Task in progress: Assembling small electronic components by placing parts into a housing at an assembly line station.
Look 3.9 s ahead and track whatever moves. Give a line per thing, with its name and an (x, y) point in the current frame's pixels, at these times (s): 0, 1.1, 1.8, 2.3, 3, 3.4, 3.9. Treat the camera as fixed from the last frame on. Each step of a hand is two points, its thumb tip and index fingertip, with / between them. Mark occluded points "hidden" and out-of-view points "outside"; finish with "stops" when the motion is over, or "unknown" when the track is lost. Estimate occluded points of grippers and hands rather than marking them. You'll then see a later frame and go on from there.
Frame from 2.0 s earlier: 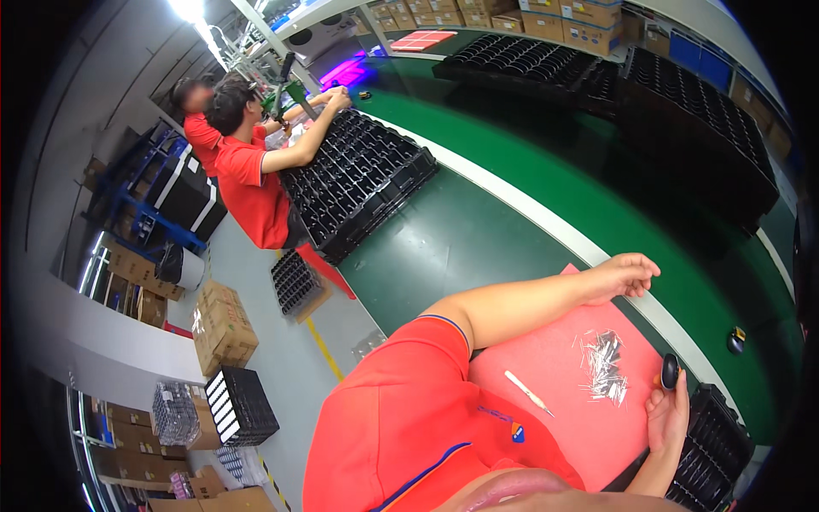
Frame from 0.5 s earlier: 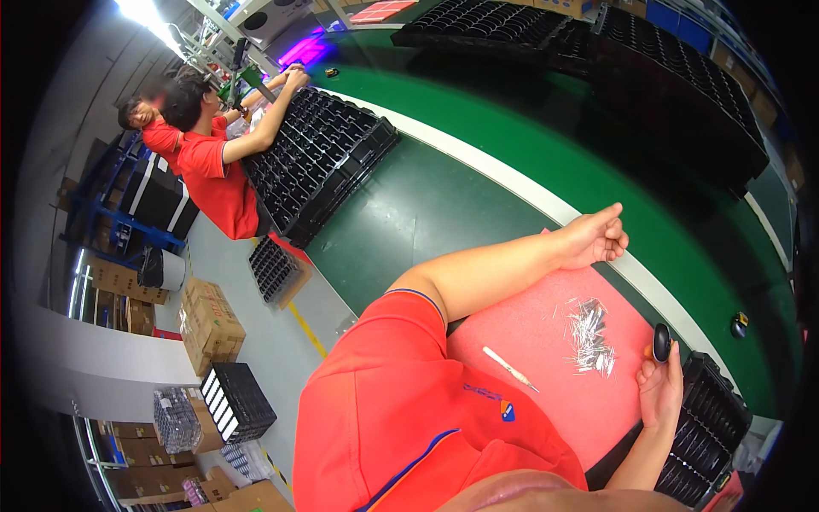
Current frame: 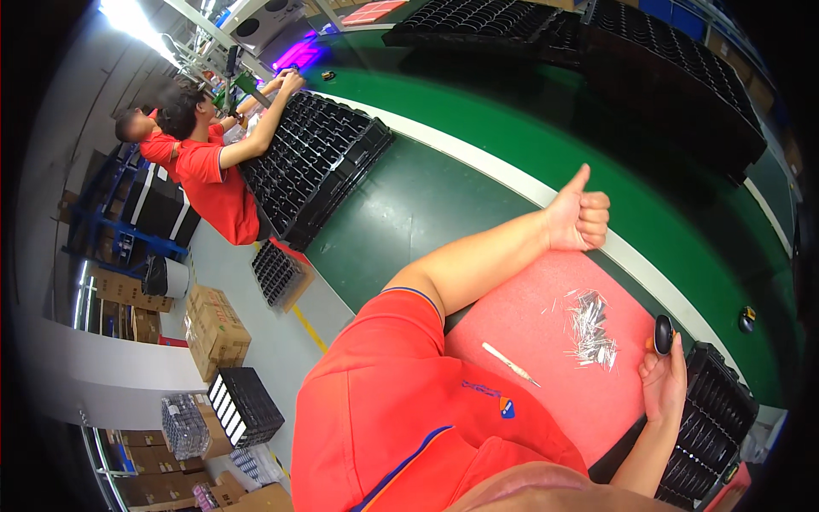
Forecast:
black mouse top shell: (663, 334) (662, 334) (662, 334) (666, 352) (659, 309) (663, 309) (669, 308)
left hand: (582, 163)/(577, 203) (454, 100)/(479, 124) (519, 112)/(500, 125) (521, 110)/(510, 129) (764, 309)/(763, 305) (710, 233)/(712, 221) (741, 317)/(744, 297)
right hand: (679, 333)/(662, 330) (679, 333)/(663, 330) (679, 333)/(663, 327) (684, 350)/(667, 342) (677, 309)/(661, 299) (681, 308)/(663, 299) (686, 307)/(669, 299)

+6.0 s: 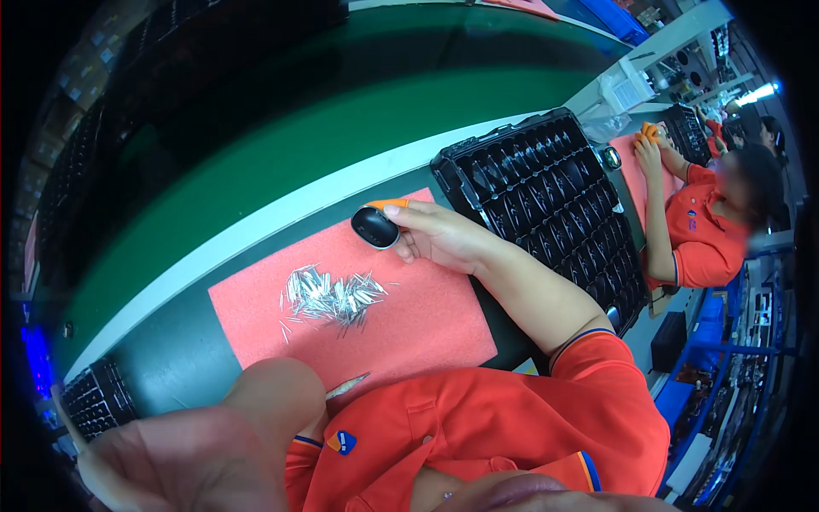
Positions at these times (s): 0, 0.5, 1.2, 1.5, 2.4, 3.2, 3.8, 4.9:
black mouse top shell: (375, 228) (378, 251) (390, 218) (393, 214) (392, 217) stops
right hand: (389, 206)/(365, 218) (394, 228)/(370, 240) (403, 196)/(383, 215) (407, 194)/(385, 211) (406, 195)/(383, 212) stops

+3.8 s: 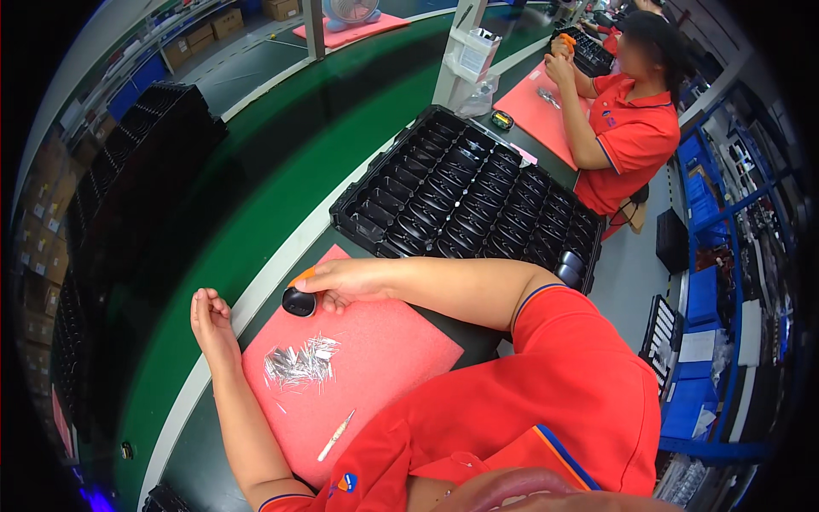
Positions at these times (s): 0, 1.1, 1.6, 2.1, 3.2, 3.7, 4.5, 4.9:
black mouse top shell: (299, 302) (298, 304) (298, 303) (298, 303) (296, 307) (290, 319) (305, 349) (294, 340)
mouse base with yellow battery: (127, 451) (127, 451) (127, 451) (127, 451) (127, 451) (127, 451) (127, 451) (130, 422)
left hand: (198, 290)/(210, 295) (200, 290)/(213, 292) (202, 289)/(216, 293) (203, 288)/(217, 293) (202, 291)/(215, 295) (200, 307)/(209, 306) (180, 338)/(184, 328) (141, 422)/(131, 415)
right hand: (299, 284)/(295, 296) (297, 285)/(293, 298) (296, 287)/(293, 297) (297, 286)/(292, 295) (294, 290)/(291, 299) (285, 305)/(289, 312) (301, 332)/(296, 342) (290, 325)/(288, 334)

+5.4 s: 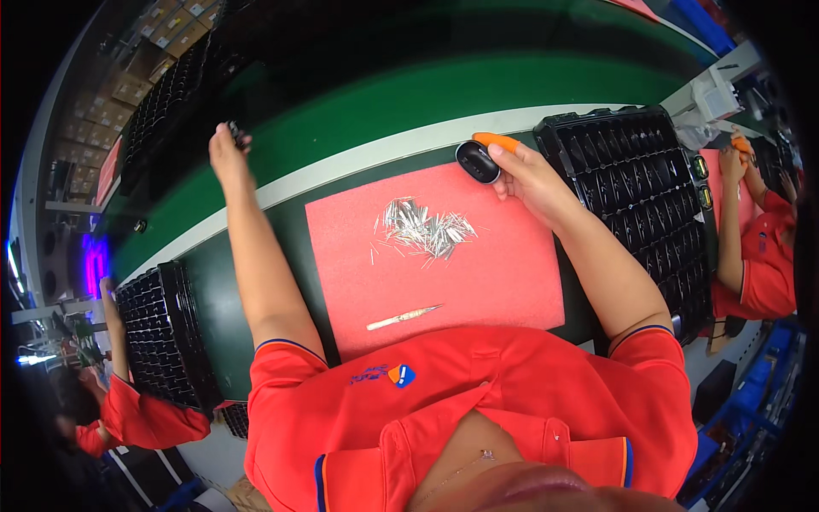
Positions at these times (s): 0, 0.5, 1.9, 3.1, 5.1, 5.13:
black mouse top shell: (477, 161) (479, 140) (484, 138) (350, 98) (385, 84) (385, 84)
mouse base with yellow battery: (237, 136) (438, 133) (465, 150) (341, 101) (377, 88) (377, 88)
left hand: (221, 125)/(232, 123) (425, 127)/(436, 114) (462, 152)/(458, 138) (331, 96)/(327, 88) (450, 162)/(454, 124) (450, 163)/(453, 123)
right hand: (491, 146)/(476, 148) (495, 148)/(490, 126) (484, 160)/(496, 137) (667, 161)/(676, 164) (478, 126)/(465, 128) (478, 125)/(465, 126)

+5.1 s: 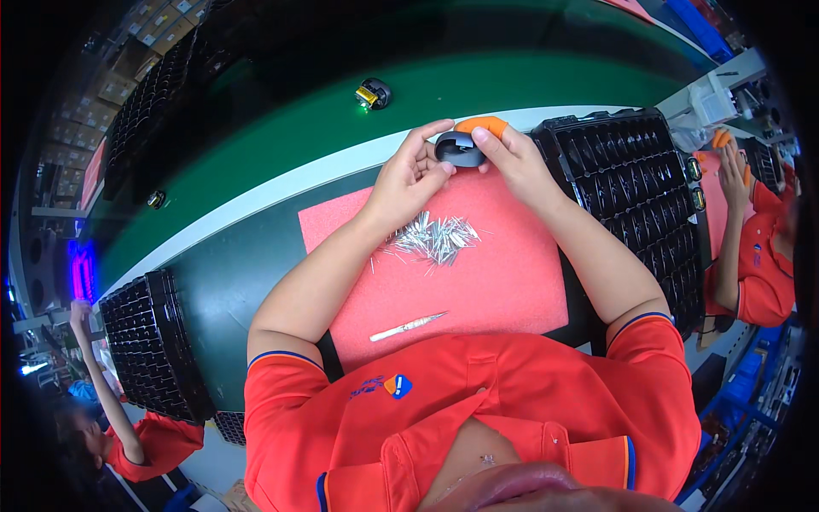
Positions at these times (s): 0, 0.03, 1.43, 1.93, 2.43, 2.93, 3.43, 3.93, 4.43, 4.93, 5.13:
black mouse top shell: (461, 150) (460, 149) (447, 143) (468, 125) (457, 130) (455, 132) (459, 132) (451, 130) (365, 99) (409, 99) (409, 99)
mouse base with yellow battery: (156, 198) (156, 198) (163, 193) (408, 145) (438, 143) (435, 145) (437, 147) (439, 140) (352, 102) (396, 100) (396, 100)
left hand: (446, 168)/(449, 127) (446, 169)/(449, 127) (169, 189)/(162, 180) (412, 132)/(415, 119) (439, 144)/(435, 128) (438, 145)/(433, 131) (439, 146)/(434, 132) (433, 136)/(428, 116) (337, 106)/(324, 92) (339, 93)/(332, 81) (339, 89)/(333, 74)
right hand: (476, 130)/(460, 132) (477, 130)/(461, 130) (468, 129)/(456, 124) (482, 132)/(477, 113) (467, 141)/(470, 116) (463, 148)/(472, 120) (464, 148)/(476, 121) (465, 141)/(463, 124) (462, 147)/(457, 128) (561, 95)/(544, 86) (643, 137)/(647, 129)

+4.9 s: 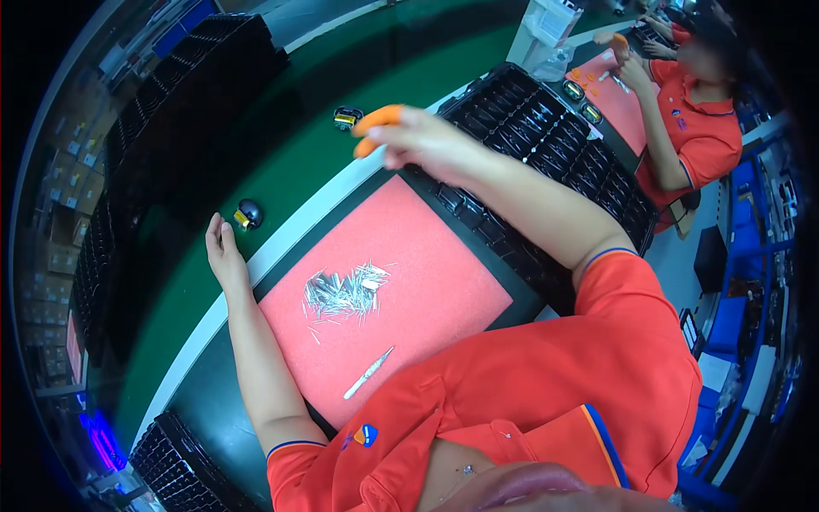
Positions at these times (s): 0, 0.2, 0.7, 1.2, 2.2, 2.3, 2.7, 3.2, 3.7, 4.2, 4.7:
black mouse top shell: hidden hidden hidden (301, 233) (316, 228) (316, 227) (333, 249) (344, 278) (327, 254) (337, 229) (323, 248)
left hand: (224, 223)/(216, 213) (219, 223)/(212, 210) (277, 225)/(283, 214) (283, 245)/(291, 222) (304, 245)/(295, 216) (305, 245)/(296, 215) (282, 255)/(273, 232) (267, 260)/(274, 243) (246, 230)/(269, 211) (267, 207)/(283, 197) (248, 231)/(265, 216)
right hand: (374, 133)/(364, 131) (487, 110)/(490, 99) (524, 119)/(533, 113) (335, 239)/(322, 232) (321, 214)/(312, 208) (321, 213)/(312, 205) (331, 246)/(320, 232) (343, 272)/(335, 261) (333, 251)/(319, 237) (342, 231)/(336, 216) (328, 250)/(317, 235)

